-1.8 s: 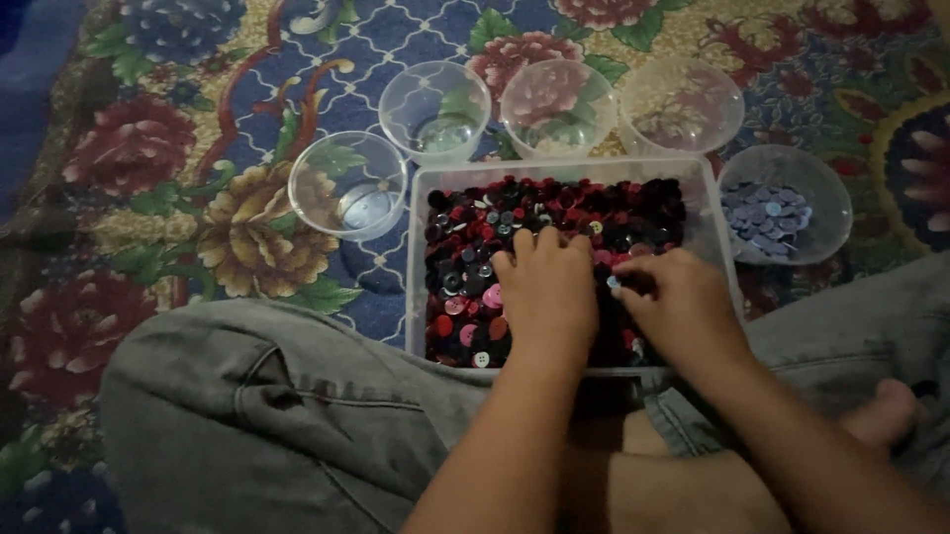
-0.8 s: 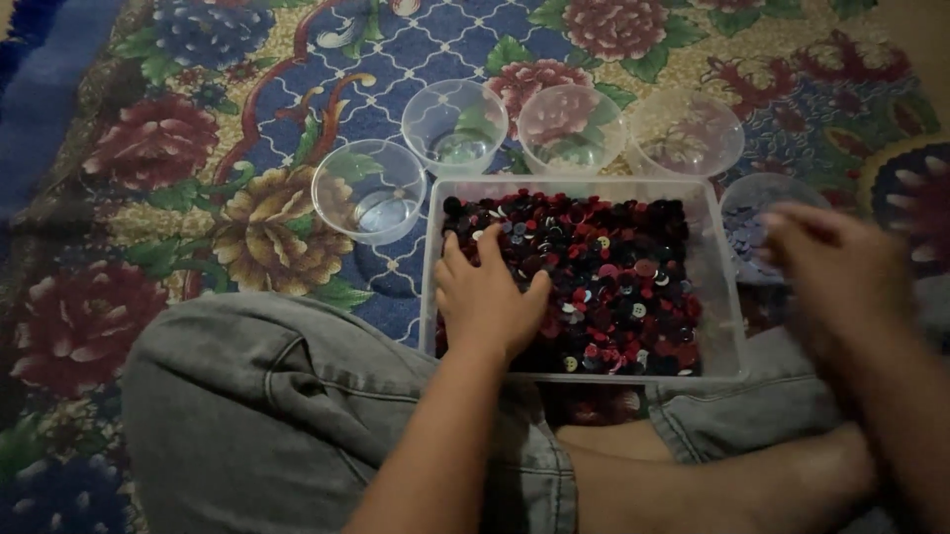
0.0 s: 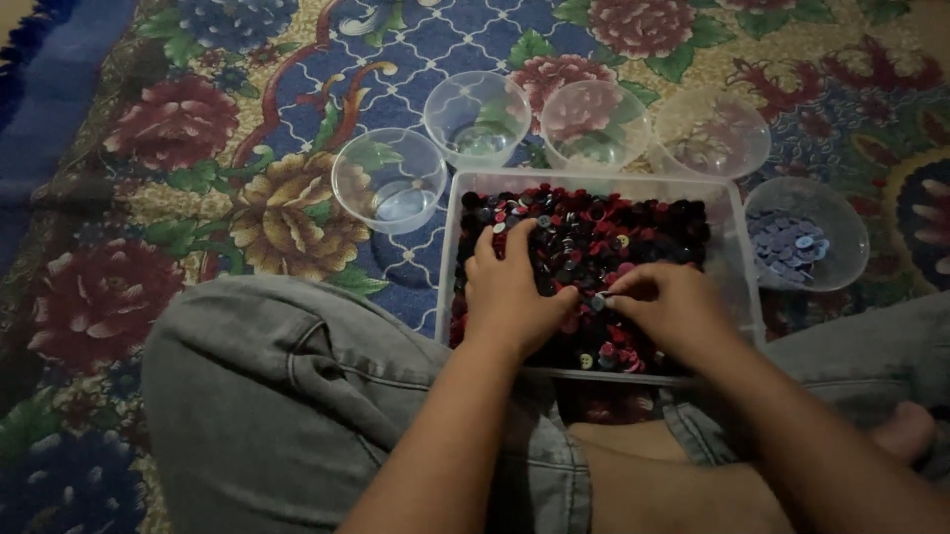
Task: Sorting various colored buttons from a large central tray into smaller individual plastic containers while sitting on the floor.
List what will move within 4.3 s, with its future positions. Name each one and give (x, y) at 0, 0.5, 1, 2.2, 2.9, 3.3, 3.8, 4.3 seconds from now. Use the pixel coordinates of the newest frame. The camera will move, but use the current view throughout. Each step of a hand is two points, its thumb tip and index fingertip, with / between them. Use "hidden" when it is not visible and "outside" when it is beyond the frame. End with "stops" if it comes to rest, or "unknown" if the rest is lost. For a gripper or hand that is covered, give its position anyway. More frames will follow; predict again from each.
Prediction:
gray-blue button: (598, 303) (697, 245) hidden hidden hidden hidden hidden hidden
left hand: (575, 290)/(530, 223) (613, 299)/(571, 225) (614, 296)/(606, 270) (610, 265)/(580, 222) (525, 243)/(490, 212) (605, 220)/(567, 208) (527, 306)/(533, 292) (595, 322)/(586, 325)
right hand: (614, 308)/(615, 295) (706, 261)/(703, 254) (657, 299)/(667, 302) (667, 272)/(665, 242) (669, 262)/(688, 225) (586, 267)/(600, 222) (658, 308)/(639, 289) (702, 328)/(669, 335)

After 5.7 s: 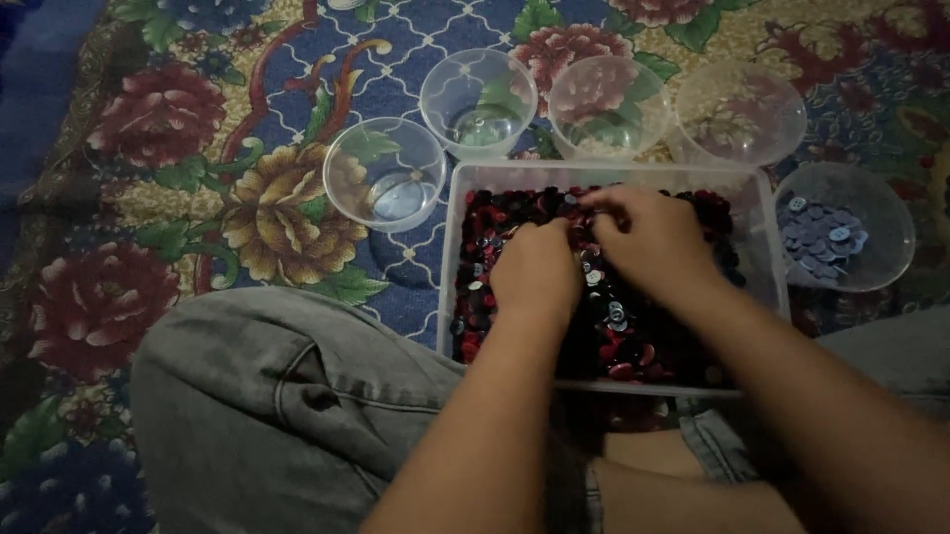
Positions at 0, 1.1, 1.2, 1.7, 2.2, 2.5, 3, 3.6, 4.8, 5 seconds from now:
left hand: (565, 255)/(563, 236) (570, 265)/(568, 255) (574, 266)/(568, 256) (580, 273)/(569, 264) (757, 194)/(736, 192) (656, 244)/(641, 239) (554, 260)/(542, 248) (562, 267)/(564, 262) (543, 252)/(528, 236) (544, 244)/(533, 236)
right hand: (605, 223)/(587, 207) (666, 275)/(672, 267) (679, 280)/(676, 261) (765, 237)/(769, 224) (738, 302)/(733, 291) (750, 301)/(702, 279) (720, 296)/(680, 276) (591, 249)/(593, 207) (599, 222)/(601, 208) (600, 224)/(604, 211)

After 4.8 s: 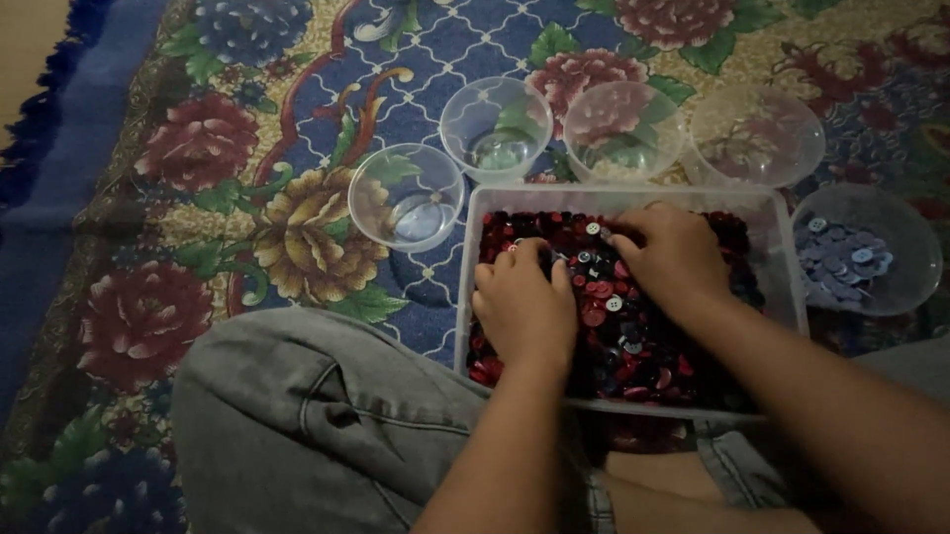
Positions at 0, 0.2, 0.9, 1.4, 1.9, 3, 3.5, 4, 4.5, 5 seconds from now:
light blue button: hidden hidden hidden (656, 249) (685, 295) hidden hidden hidden hidden hidden
left hand: (559, 269)/(544, 253) (561, 262)/(550, 253) (562, 276)/(546, 272) (550, 276)/(548, 271) (570, 284)/(565, 276) (610, 398)/(530, 306) (635, 306)/(559, 264) (541, 262)/(527, 223) (554, 280)/(550, 262) (549, 290)/(555, 257)
right hand: (615, 239)/(618, 225) (617, 241)/(621, 228) (616, 240)/(617, 231) (659, 255)/(656, 249) (690, 298)/(681, 267) (708, 399)/(716, 327) (632, 315)/(681, 268) (750, 263)/(737, 221) (712, 250)/(719, 231) (712, 245)/(714, 229)

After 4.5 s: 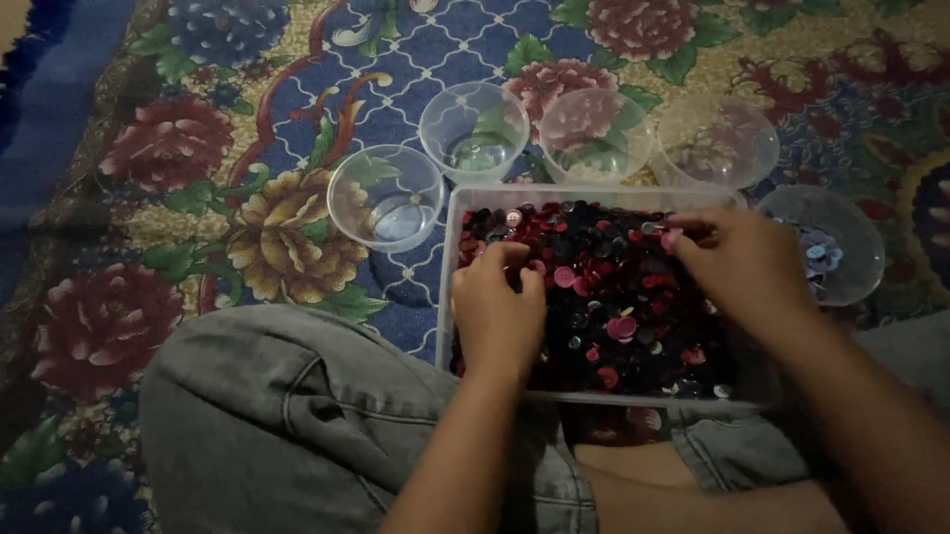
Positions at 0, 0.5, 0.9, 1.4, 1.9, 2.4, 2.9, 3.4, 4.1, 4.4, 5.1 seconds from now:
left hand: (528, 275)/(524, 258) (523, 284)/(529, 252) (567, 277)/(561, 242) (642, 271)/(636, 259) (585, 282)/(572, 275) (582, 284)/(570, 275) (593, 251)/(584, 237) (591, 272)/(581, 269) (586, 276)/(576, 277) (589, 276)/(590, 270) (774, 237)/(765, 224)
right hand: (675, 245)/(681, 228) (675, 241)/(676, 227) (697, 250)/(700, 234) (825, 223)/(847, 193) (738, 270)/(737, 245) (724, 288)/(705, 272) (723, 273)/(707, 245) (827, 254)/(833, 218) (695, 274)/(693, 270) (706, 272)/(705, 267) (694, 301)/(690, 278)

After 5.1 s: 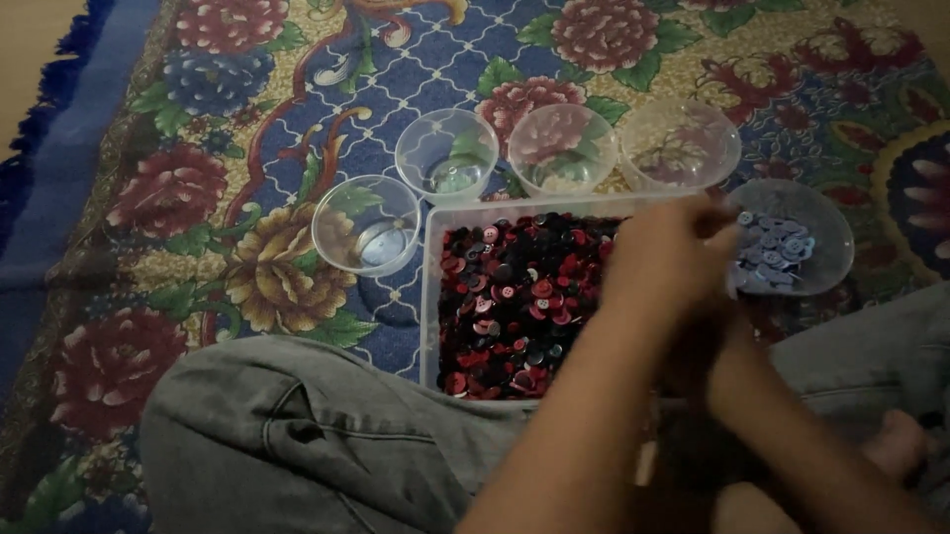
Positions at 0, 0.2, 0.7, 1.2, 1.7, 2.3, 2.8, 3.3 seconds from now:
left hand: (729, 236)/(725, 223) (576, 265)/(572, 245) (586, 390)/(497, 301) (554, 282)/(497, 245) (521, 295)/(513, 267) (508, 310)/(521, 281) (506, 327)/(522, 258) (513, 315)/(520, 273)
right hand: (671, 303)/(665, 281) (660, 305)/(659, 269) (616, 386)/(638, 342) (626, 281)/(613, 281) (703, 287)/(683, 265) (560, 354)/(514, 305) (637, 334)/(634, 310) (643, 344)/(630, 327)

